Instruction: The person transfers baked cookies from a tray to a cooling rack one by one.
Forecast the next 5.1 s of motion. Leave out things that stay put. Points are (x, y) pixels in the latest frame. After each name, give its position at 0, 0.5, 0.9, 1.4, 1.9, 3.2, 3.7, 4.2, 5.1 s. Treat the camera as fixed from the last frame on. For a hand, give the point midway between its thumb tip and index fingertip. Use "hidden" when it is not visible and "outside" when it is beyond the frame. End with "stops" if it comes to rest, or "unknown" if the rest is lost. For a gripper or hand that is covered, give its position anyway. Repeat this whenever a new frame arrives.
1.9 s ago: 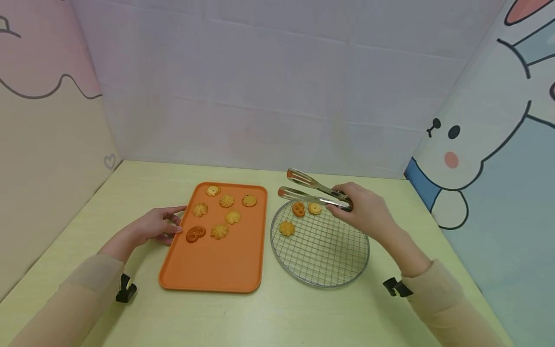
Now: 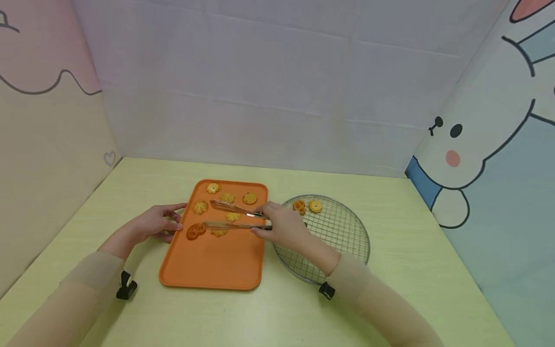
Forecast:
metal tongs: (243, 220) (244, 227) (246, 229) (245, 232) (242, 233) (251, 231) (260, 221) (276, 213) (323, 211)
golden swirl cookie: (219, 230) (219, 230) (219, 230) (219, 230) (221, 229) (229, 226) (237, 215) (251, 205) (300, 199)
right hand: (252, 224) (251, 229) (253, 232) (251, 237) (249, 238) (259, 236) (270, 228) (286, 221) (332, 219)

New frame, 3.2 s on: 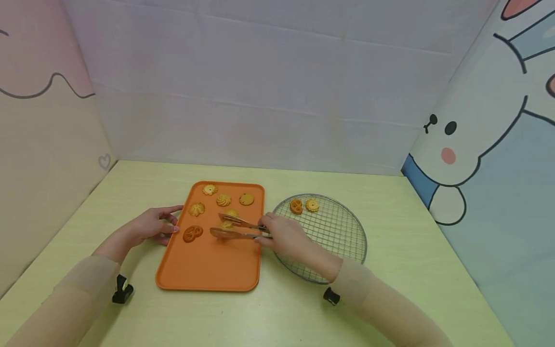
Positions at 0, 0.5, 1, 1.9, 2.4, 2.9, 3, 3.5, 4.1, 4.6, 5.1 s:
metal tongs: (248, 230) (256, 221) (273, 212) (320, 209) (327, 218) (330, 222) (330, 222) (329, 225) (329, 224) (325, 222) (312, 213)
golden swirl cookie: (225, 226) (233, 215) (247, 204) (296, 198) (304, 207) (306, 215) (307, 216) (306, 220) (306, 221) stops
right hand: (256, 236) (266, 228) (282, 221) (329, 218) (335, 226) (338, 231) (337, 231) (336, 233) (337, 232) (332, 228) (322, 221)

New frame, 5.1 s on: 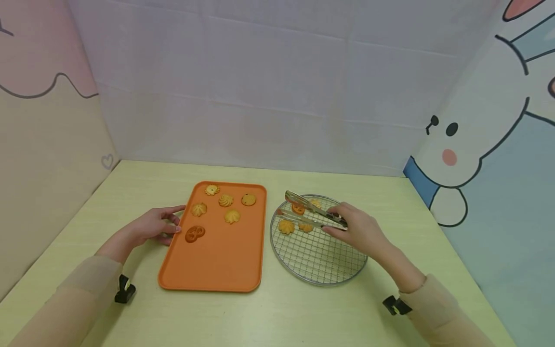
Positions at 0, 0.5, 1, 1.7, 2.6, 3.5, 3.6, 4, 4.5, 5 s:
metal tongs: (314, 214) (295, 205) (268, 204) (233, 217) (226, 226) (220, 231) (220, 231) (219, 232) (223, 232) (226, 231)
right hand: (323, 222) (306, 213) (281, 212) (245, 223) (233, 228) (225, 233) (225, 233) (226, 235) (231, 236) (234, 235)

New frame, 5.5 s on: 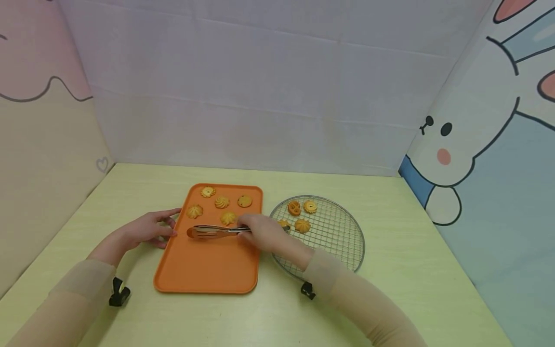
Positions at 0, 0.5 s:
metal tongs: (228, 230) (239, 220)
brown pretzel-shaped cookie: (196, 231) (205, 221)
right hand: (237, 234) (248, 226)

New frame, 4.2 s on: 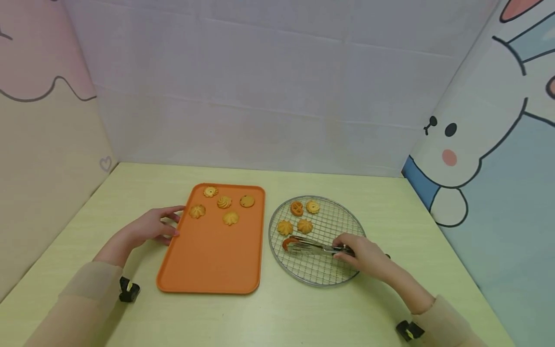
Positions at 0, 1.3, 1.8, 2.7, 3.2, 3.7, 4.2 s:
metal tongs: (323, 248) (321, 233) (309, 220) (280, 202) (262, 205) (256, 213) (257, 215)
right hand: (332, 252) (329, 238) (318, 227) (290, 208) (272, 210) (263, 215) (263, 218)

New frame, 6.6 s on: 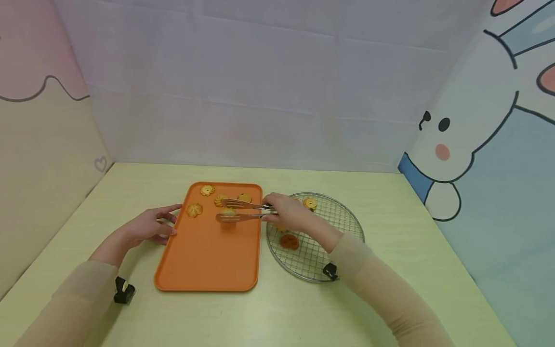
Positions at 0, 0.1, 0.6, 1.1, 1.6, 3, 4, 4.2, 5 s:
metal tongs: (253, 211) (254, 210) (262, 204) (278, 199) (303, 196) (339, 231) (340, 237) stops
yellow flower-shaped cookie: (228, 212) (228, 211) (235, 205) (249, 197) (272, 194) (311, 226) (313, 237) stops
right hand: (260, 214) (261, 214) (271, 207) (291, 203) (316, 202) (351, 234) (349, 239) stops

